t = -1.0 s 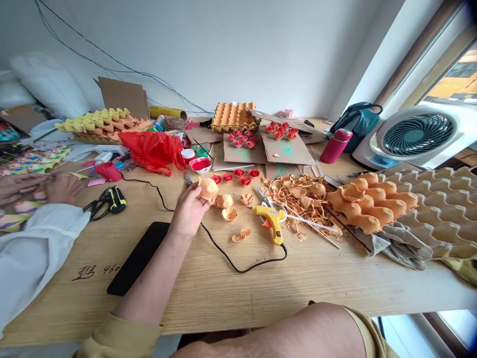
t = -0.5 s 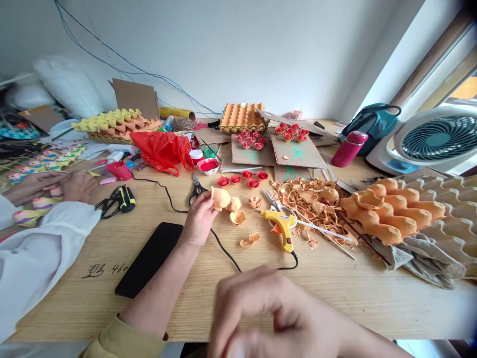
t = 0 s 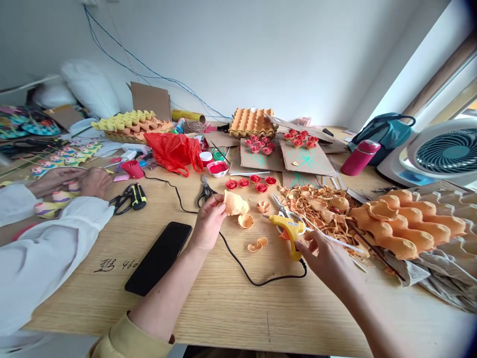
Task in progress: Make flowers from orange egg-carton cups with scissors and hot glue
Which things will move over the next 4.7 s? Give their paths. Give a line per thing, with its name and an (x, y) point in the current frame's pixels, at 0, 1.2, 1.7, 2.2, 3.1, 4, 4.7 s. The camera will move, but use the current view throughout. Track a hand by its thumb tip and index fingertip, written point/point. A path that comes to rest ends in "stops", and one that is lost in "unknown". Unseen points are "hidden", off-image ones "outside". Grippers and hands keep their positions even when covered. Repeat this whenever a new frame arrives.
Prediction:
orange egg-carton cup: (233, 203) (219, 201) (157, 186) (169, 186) (249, 213) (269, 238) (264, 228)
yellow hot glue gun: (289, 233) (278, 216) (208, 191) (207, 193) (206, 198) stops
white-handled scissors: (284, 211) (284, 211) (284, 211) (284, 211) (289, 217) (296, 214) (291, 221)
left hand: (226, 205)/(226, 201) (209, 198)/(211, 195) (145, 188)/(149, 189) (157, 188)/(159, 184) (245, 218)/(244, 215) (268, 240)/(267, 241) (260, 240)/(265, 242)
right hand: (299, 241)/(307, 246) (275, 228)/(291, 242) (203, 198)/(210, 197) unknown

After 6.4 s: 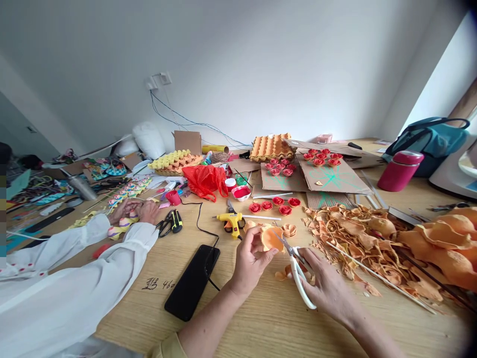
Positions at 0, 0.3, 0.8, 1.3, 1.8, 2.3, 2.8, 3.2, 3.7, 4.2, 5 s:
orange egg-carton cup: (272, 239) (278, 248) (278, 248) (281, 251) (279, 251) (279, 251) (278, 249) (277, 247) (278, 246) (272, 243) (273, 245)
left hand: (278, 249)/(266, 232) (284, 258)/(273, 238) (284, 261)/(271, 240) (284, 262)/(274, 240) (282, 261)/(275, 240) (283, 263)/(275, 242) (279, 258)/(276, 237) (274, 254)/(275, 237) (277, 258)/(275, 235) (270, 248)/(269, 229) (271, 249)/(269, 237)
right hand: (291, 272)/(296, 270) (291, 272)/(300, 273) (291, 269)/(306, 279) (293, 269)/(305, 276) (293, 269)/(306, 280) (292, 270)/(304, 278) (291, 270)/(302, 279) (291, 271)/(303, 282) (292, 270)/(300, 277) stops

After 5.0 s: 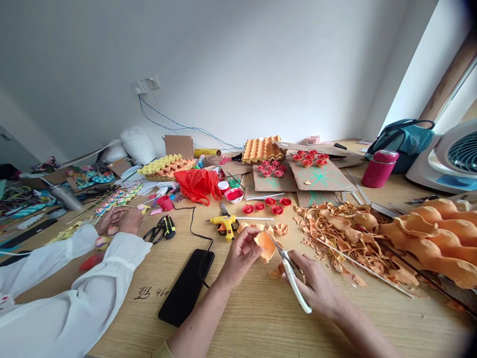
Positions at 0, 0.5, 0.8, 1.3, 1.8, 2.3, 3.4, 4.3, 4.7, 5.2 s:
orange egg-carton cup: (265, 245) (261, 243) (265, 247) (263, 246) (264, 249) (262, 248) (276, 233) (275, 229) stops
white-handled scissors: (288, 268) (287, 270) (287, 267) (288, 268) (287, 268) (287, 269) (295, 259) stops
left hand: (263, 248)/(261, 237) (254, 241)/(257, 234) (261, 247)/(259, 238) (256, 243)/(260, 237) (258, 245)/(261, 242) (256, 240)/(260, 243) (278, 244)/(274, 229) (275, 233)/(272, 224) (273, 234)/(271, 223) (269, 232)/(266, 227)
right hand: (281, 269)/(290, 277) (282, 270)/(292, 280) (280, 269)/(292, 277) (282, 270)/(295, 281) (280, 271)/(292, 279) (281, 269)/(292, 280) (289, 259)/(298, 270) stops

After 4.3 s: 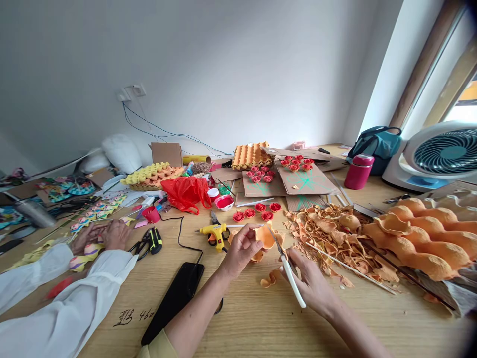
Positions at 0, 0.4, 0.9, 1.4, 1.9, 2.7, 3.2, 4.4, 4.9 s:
left hand: (264, 242)/(261, 232) (262, 242)/(260, 231) (258, 241)/(255, 235) (259, 246)/(258, 240) (254, 240)/(256, 236) (253, 238)/(258, 236) (266, 256)/(263, 240) (260, 249)/(262, 239) (254, 243)/(261, 233)

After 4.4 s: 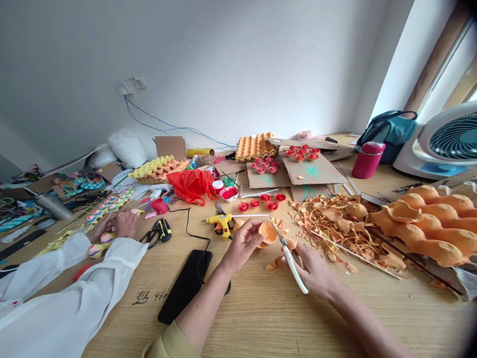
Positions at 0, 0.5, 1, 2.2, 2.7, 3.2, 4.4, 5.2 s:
orange egg-carton cup: (268, 232) (265, 230) (267, 233) (268, 233) (263, 228) (266, 231) (254, 222) (251, 226)
white-handled scissors: (288, 254) (289, 254) (288, 254) (289, 254) (288, 253) (288, 253) (337, 218) (346, 220)
left hand: (266, 236)/(267, 227) (260, 231)/(266, 221) (261, 234)/(265, 227) (269, 242)/(267, 228) (259, 231)/(262, 221) (261, 232)/(265, 225) (248, 223)/(252, 213) (255, 233)/(250, 218)
right hand: (282, 256)/(286, 260) (282, 254)/(291, 264) (282, 256)/(291, 263) (283, 255)/(291, 262) (283, 255)/(291, 263) (282, 255)/(292, 264) (348, 217)/(315, 222) (358, 212)/(325, 217)

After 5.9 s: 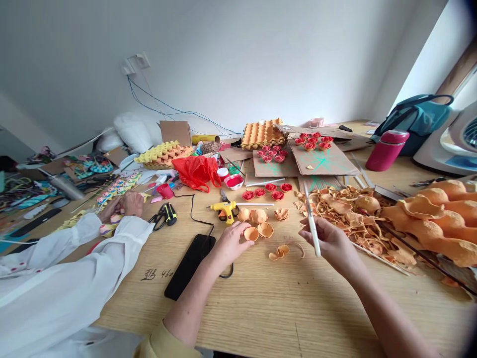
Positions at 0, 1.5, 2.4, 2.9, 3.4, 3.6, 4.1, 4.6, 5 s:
orange egg-carton cup: (258, 216) (258, 216) (260, 215) (260, 211) (288, 220) (300, 236) (305, 226) (304, 227) (298, 234)
white-handled scissors: (312, 221) (313, 214) (346, 204) (337, 207) (324, 215) (310, 222) (319, 212) (317, 213) (310, 219)
left hand: (254, 241)/(255, 230) (284, 265)/(289, 245) (262, 219)/(261, 207) (259, 213)/(259, 214) (284, 230)/(282, 233) (297, 245)/(298, 244) (286, 262)/(291, 245) (280, 246)/(288, 242) (286, 245)/(286, 223)
right hand: (299, 233)/(304, 231) (318, 225)/(323, 225) (337, 217)/(346, 217) (332, 218)/(340, 222) (313, 225)/(324, 227) (303, 232)/(310, 233) (315, 226)/(321, 227) (313, 227)/(320, 229) (310, 231)/(315, 231)

